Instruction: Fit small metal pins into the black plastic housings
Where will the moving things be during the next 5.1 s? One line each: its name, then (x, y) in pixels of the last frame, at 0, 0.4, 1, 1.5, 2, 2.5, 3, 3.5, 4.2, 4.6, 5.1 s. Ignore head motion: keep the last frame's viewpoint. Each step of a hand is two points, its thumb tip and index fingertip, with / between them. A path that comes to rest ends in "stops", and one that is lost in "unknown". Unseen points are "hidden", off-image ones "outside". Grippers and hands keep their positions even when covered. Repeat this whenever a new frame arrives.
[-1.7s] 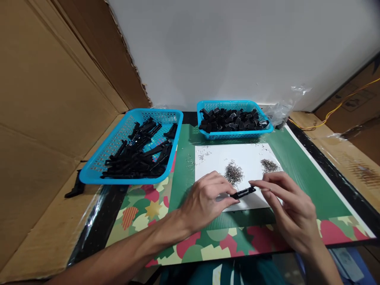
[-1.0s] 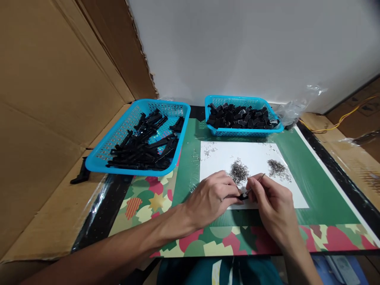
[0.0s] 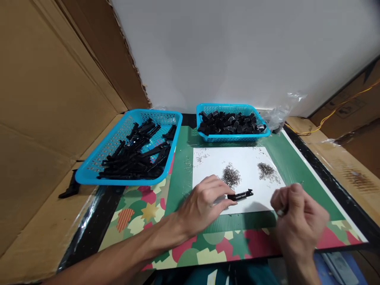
black plastic housing: (239, 196) (240, 193) (233, 106) hidden hidden hidden hidden hidden hidden hidden hidden
black plastic housing: hidden hidden hidden hidden hidden hidden (164, 132) (187, 118) (219, 176) (223, 188) (224, 192)
thin metal pick tool: (267, 184) (280, 183) (259, 185) (260, 183) (270, 190) (263, 188) (243, 185) (246, 186) (249, 196) (244, 201) (242, 199)
left hand: (235, 202)/(235, 197) (230, 198)/(239, 192) (236, 110)/(237, 106) (246, 107)/(239, 110) (170, 111)/(168, 115) (172, 138)/(164, 139) (159, 136)/(161, 132) (189, 129)/(191, 126) (225, 183)/(231, 192) (233, 200)/(233, 199) (233, 202)/(233, 200)
right hand: (288, 186)/(282, 211) (272, 186)/(272, 206) (257, 188)/(259, 204) (260, 186)/(257, 202) (267, 194)/(266, 210) (260, 197)/(258, 201) (236, 193)/(237, 197) (240, 191)/(238, 195) (241, 196)/(244, 204) (235, 205)/(240, 200) (232, 204)/(237, 201)

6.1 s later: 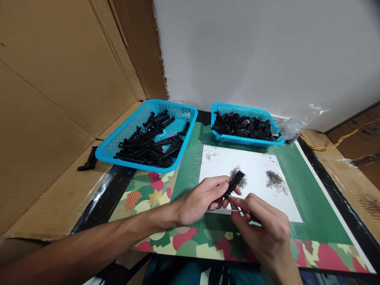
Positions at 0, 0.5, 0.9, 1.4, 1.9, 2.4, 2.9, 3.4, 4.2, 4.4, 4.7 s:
black plastic housing: (234, 184) (236, 189) (236, 191) (235, 197) (239, 199) (238, 202) (231, 200) (233, 201) (241, 193) stops
thin metal pick tool: (237, 211) (235, 215) (235, 212) (242, 206) (248, 200) (254, 195) (252, 187) (249, 187) (288, 192) (281, 190) (268, 198)
left hand: (237, 182)/(240, 196) (234, 189)/(240, 201) (235, 188)/(235, 205) (231, 183)/(243, 192) (236, 206)/(233, 198) (232, 204)/(232, 199) (231, 205)/(231, 205) (230, 203)/(228, 209) (234, 199)/(233, 193) (233, 197)/(236, 190) (234, 198)/(237, 193)
right hand: (238, 205)/(229, 206) (239, 207)/(231, 212) (236, 207)/(227, 207) (243, 204)/(233, 205) (245, 204)/(240, 206) (261, 192)/(251, 190) (243, 187)/(240, 200) (241, 190)/(241, 203) (284, 190)/(282, 193) (277, 190)/(275, 192) (277, 194)/(272, 199)

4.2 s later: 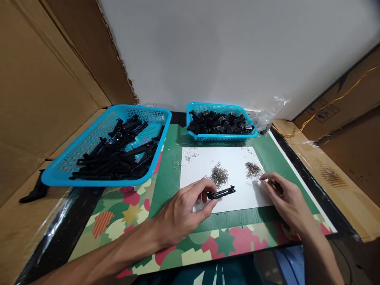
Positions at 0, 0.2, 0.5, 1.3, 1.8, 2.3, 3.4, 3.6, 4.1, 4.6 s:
black plastic housing: (221, 193) (220, 191) (221, 193) (222, 196) (222, 199) (222, 199) (222, 203) stops
thin metal pick tool: (265, 182) (260, 181) (249, 191) (257, 194) (246, 198) (243, 200) (242, 198) (240, 195) (239, 196) (237, 198)
left hand: (215, 201)/(215, 195) (214, 199)/(217, 191) (215, 200)/(218, 194) (215, 205)/(221, 197) (216, 206)/(222, 200) (216, 208)/(223, 200) (218, 212)/(226, 200) (219, 213)/(225, 201) (220, 212)/(225, 201) (222, 219)/(226, 206)
right hand: (262, 181)/(261, 184) (256, 182)/(256, 185) (256, 187)/(254, 192) (256, 192)/(257, 197) (257, 194)/(251, 197) (248, 199)/(246, 202) (242, 198)/(239, 200) (239, 196)/(236, 193) (237, 196)/(236, 198) (234, 199)/(234, 202)

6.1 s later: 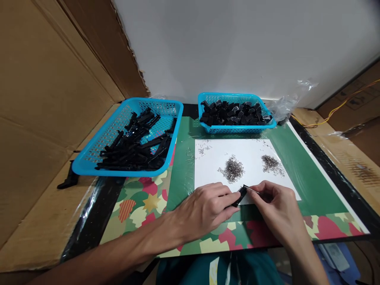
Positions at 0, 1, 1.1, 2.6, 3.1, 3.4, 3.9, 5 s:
black plastic housing: (239, 196) (240, 196) (240, 197) (240, 195) (242, 196) (242, 193) (237, 184) hidden
thin metal pick tool: (252, 189) (254, 192) (253, 191) (276, 182) (271, 182) (269, 181) (267, 185) (267, 185)
left hand: (237, 209)/(242, 200) (238, 211)/(243, 200) (239, 211)/(243, 201) (238, 210)/(242, 198) (239, 210)/(243, 199) (237, 205)/(244, 194) (234, 196)/(241, 182) (244, 98)/(239, 96)
right hand: (249, 189)/(249, 197) (251, 194)/(251, 199) (251, 192)/(250, 198) (264, 178)/(258, 191) (256, 180)/(252, 190) (254, 180)/(250, 187) (255, 185)/(251, 195) (259, 186)/(250, 195)

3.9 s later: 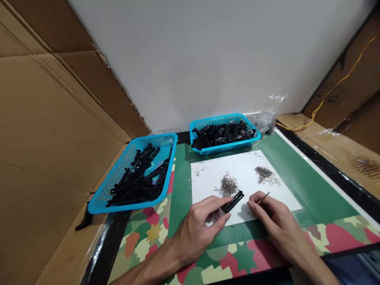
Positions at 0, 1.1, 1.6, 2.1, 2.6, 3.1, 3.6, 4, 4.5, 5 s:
black plastic housing: hidden hidden hidden hidden (147, 136) (239, 191) (234, 192) (233, 198) stops
thin metal pick tool: (262, 199) (263, 199) (263, 202) (263, 206) (298, 177) (291, 185) (284, 196) (267, 196) (266, 199) (270, 200)
left hand: (231, 215)/(236, 200) (230, 119)/(226, 117) (183, 124)/(178, 130) (160, 151)/(157, 147) (148, 137)/(145, 140) (247, 182)/(240, 183) (248, 198)/(246, 205) (251, 206)/(249, 209) (251, 205)/(250, 210) (250, 203)/(250, 209)

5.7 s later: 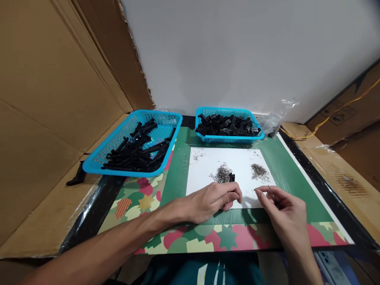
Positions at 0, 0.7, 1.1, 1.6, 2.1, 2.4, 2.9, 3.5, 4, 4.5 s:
black plastic housing: (232, 180) (238, 190) (240, 186) (241, 191) stops
thin metal pick tool: (270, 192) (247, 180) (250, 179) (250, 184) (250, 185) (249, 186) (250, 188) (269, 182) (264, 184) (261, 183)
left hand: (241, 193)/(240, 205) (239, 197)/(235, 199) (241, 188)/(234, 196) (240, 193)/(234, 199) (243, 197)/(236, 201) (241, 196)/(235, 200) (239, 195)/(234, 199) (241, 202)/(235, 203) (242, 203)/(237, 203) (239, 196)/(235, 200)
right hand: (257, 190)/(257, 193) (242, 183)/(240, 189) (245, 183)/(243, 189) (247, 189)/(247, 196) (246, 190)/(248, 198) (245, 189)/(246, 198) (245, 190)/(245, 199) (256, 179)/(248, 183) (250, 182)/(246, 189) (247, 181)/(244, 189)

